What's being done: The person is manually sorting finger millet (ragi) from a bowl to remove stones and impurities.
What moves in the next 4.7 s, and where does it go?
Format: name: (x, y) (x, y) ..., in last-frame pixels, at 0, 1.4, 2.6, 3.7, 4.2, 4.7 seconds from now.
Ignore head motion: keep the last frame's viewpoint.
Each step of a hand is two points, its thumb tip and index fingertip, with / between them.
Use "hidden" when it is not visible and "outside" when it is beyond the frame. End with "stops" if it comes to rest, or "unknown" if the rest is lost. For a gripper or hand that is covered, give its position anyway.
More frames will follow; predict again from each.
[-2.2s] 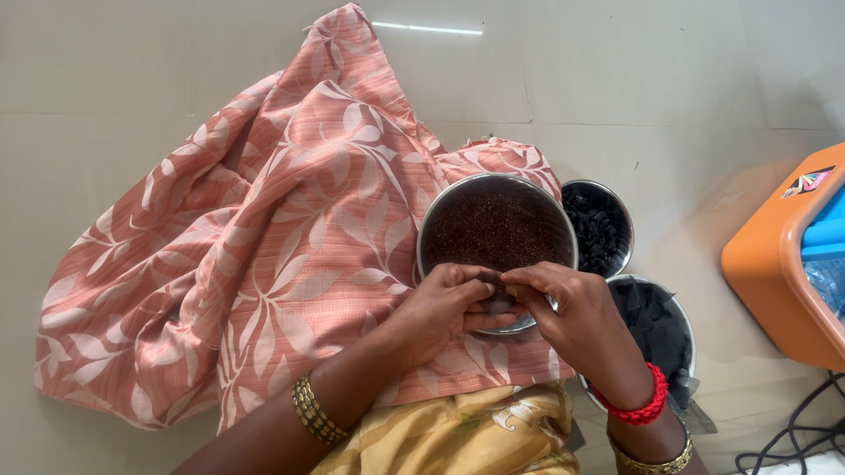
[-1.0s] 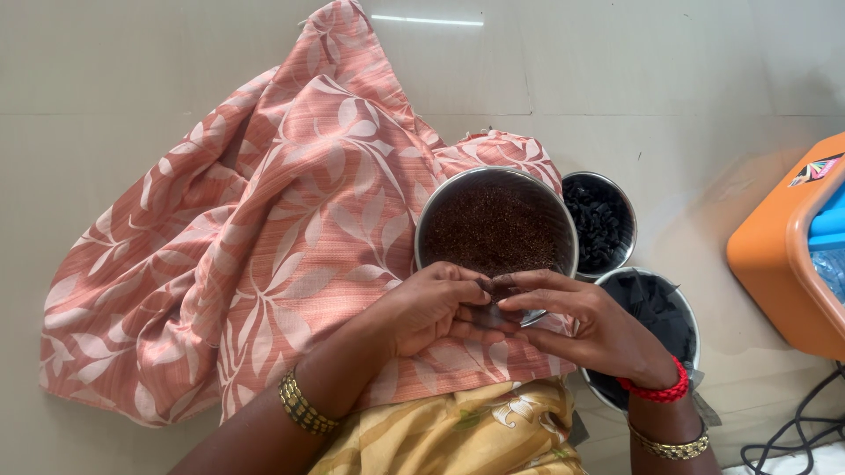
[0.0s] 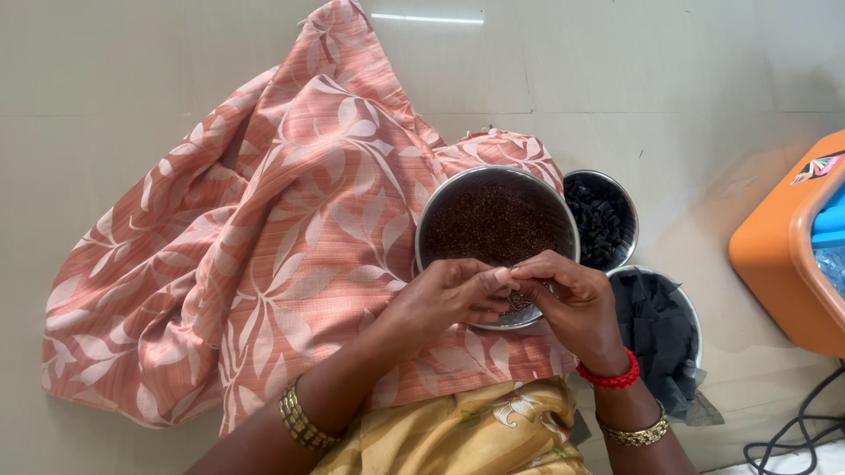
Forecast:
left hand: (499, 271)/(508, 284) (498, 285)/(501, 256) (504, 280)/(512, 269) (500, 284)/(499, 274) (499, 289)/(500, 285) (510, 301)/(508, 284)
right hand: (520, 284)/(514, 277) (516, 288)/(506, 276) (524, 284)/(515, 274) (520, 290)/(513, 278) (531, 309)/(509, 286) (525, 290)/(519, 277)

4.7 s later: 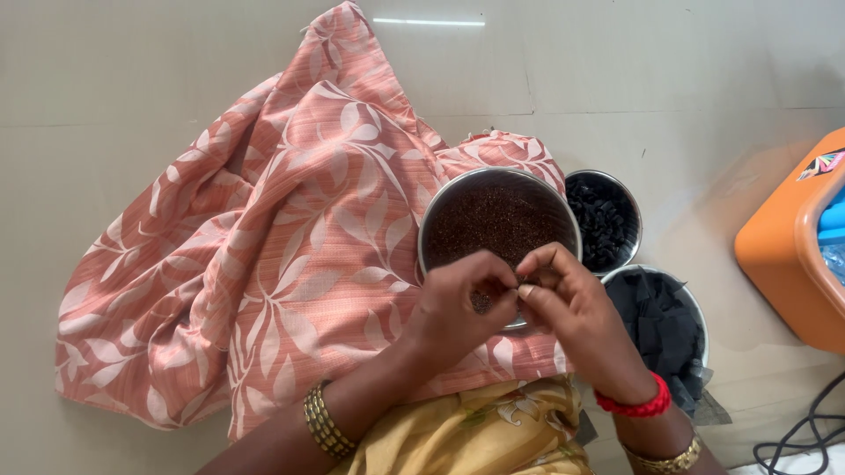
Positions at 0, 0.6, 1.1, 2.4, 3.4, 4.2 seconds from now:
left hand: (512, 301)/(509, 285) (512, 297)/(508, 289) (505, 295)/(495, 279) (509, 304)/(498, 283) (522, 305)/(524, 288) (493, 271)/(498, 271)
right hand: (526, 291)/(521, 278) (527, 300)/(516, 267) (530, 294)/(536, 242) (529, 328)/(496, 281) (550, 293)/(548, 256) (627, 300)/(638, 275)

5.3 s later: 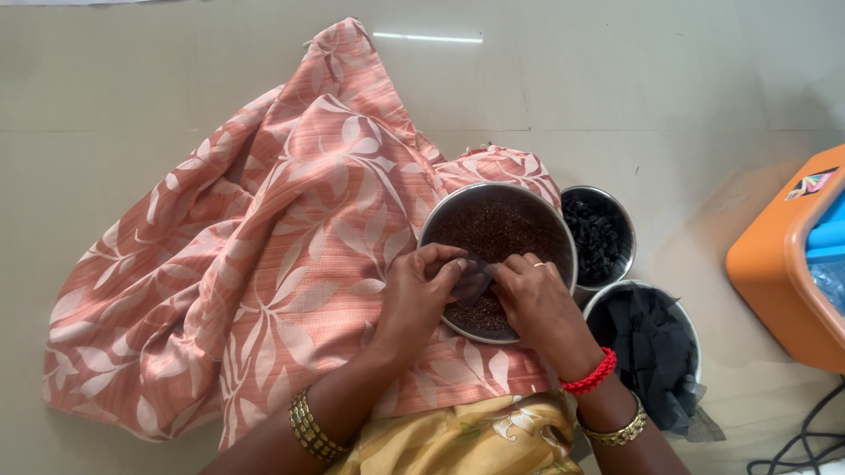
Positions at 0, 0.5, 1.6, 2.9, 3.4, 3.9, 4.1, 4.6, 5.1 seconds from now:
small black fabric square: (471, 277) (480, 284) (485, 283) (491, 280) (493, 277) (496, 276) (498, 280) stops
left hand: (461, 260)/(469, 258) (467, 267)/(479, 266) (477, 279)/(493, 275) (476, 272)/(488, 270) (477, 270)/(492, 270) (479, 275)/(487, 270) (483, 281)/(491, 274) (489, 290)/(491, 276) (492, 291)/(494, 275)
right hand: (495, 287)/(487, 270) (513, 284)/(509, 274) (509, 289)/(500, 274) (508, 288)/(503, 279) (511, 280)/(512, 271) (513, 281)/(515, 270) (519, 286)/(516, 260) (512, 291)/(504, 278) (509, 294)/(500, 280)

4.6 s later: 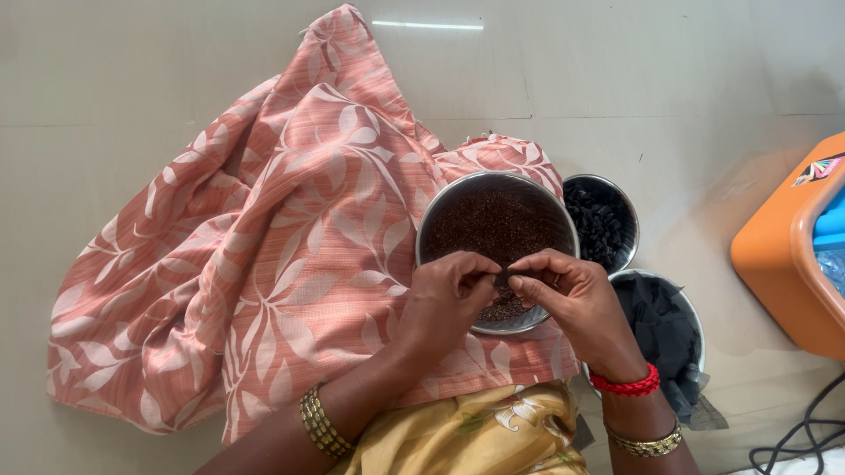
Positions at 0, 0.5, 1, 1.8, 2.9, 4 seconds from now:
small black fabric square: (503, 277) (506, 277) (522, 271) (510, 277) (507, 281) hidden
right hand: (518, 285)/(510, 271) (515, 288)/(506, 273) (535, 277)/(525, 265) (512, 287)/(505, 275) (513, 302)/(513, 260) (522, 317)/(504, 271)

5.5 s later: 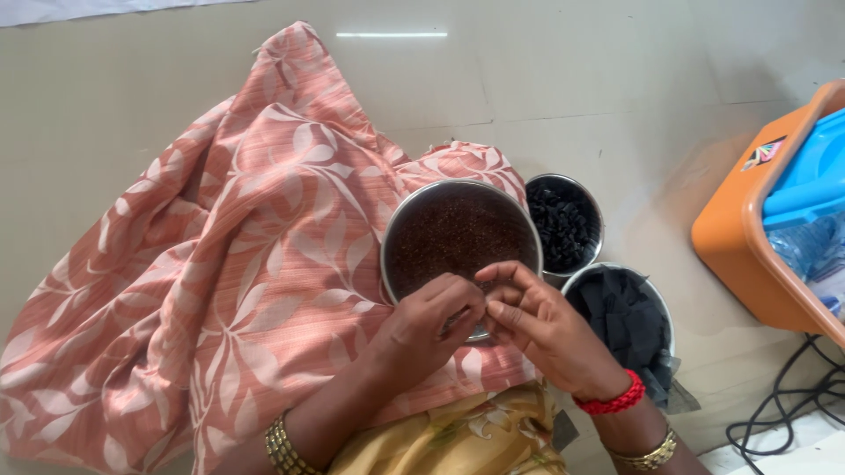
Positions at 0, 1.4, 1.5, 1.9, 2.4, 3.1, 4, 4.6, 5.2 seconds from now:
small black fabric square: hidden (605, 258) (558, 260) (463, 263) (469, 251) (446, 260) (459, 288) stops
left hand: (479, 315)/(477, 310) (468, 281)/(468, 269) (471, 277)/(472, 259) (455, 278)/(452, 270) (443, 270)/(431, 260) (431, 258)/(437, 255) (453, 277)/(467, 274) stops
right hand: (496, 301)/(482, 277) (622, 254)/(622, 241) (586, 257)/(584, 241) (493, 261)/(491, 245) (500, 248)/(498, 234) (492, 255)/(493, 237) (480, 286)/(472, 274) (489, 287)/(477, 271) (476, 308)/(467, 280)

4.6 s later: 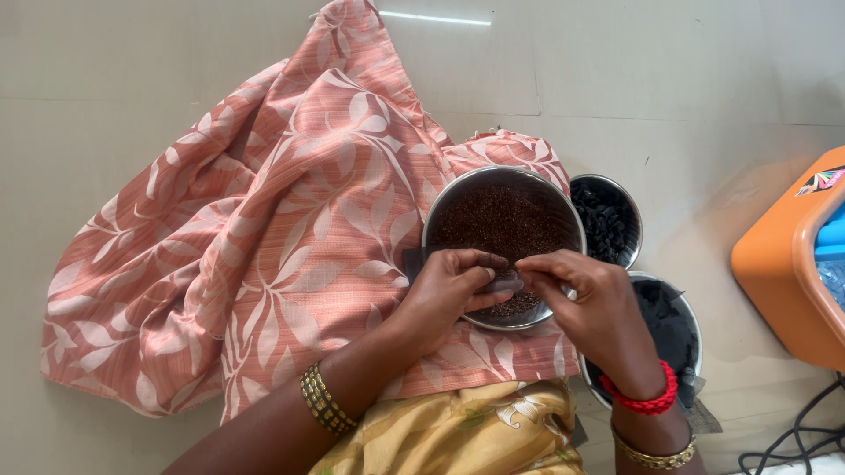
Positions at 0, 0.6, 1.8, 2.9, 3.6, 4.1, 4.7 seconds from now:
small black fabric square: (503, 280) (498, 283) (507, 267) (509, 272) (524, 275) (516, 276) (515, 281)
left hand: (493, 269)/(507, 269) (494, 271)/(510, 272) (492, 251)/(507, 258) (501, 283)/(504, 265) (514, 280)/(511, 257) (508, 275)/(512, 268) (505, 283)/(509, 276)
right hand: (533, 280)/(523, 263) (517, 300)/(512, 271) (525, 272)/(523, 264) (516, 284)/(509, 268) (530, 280)/(521, 268) (530, 275)/(514, 268) (528, 287)/(522, 279)

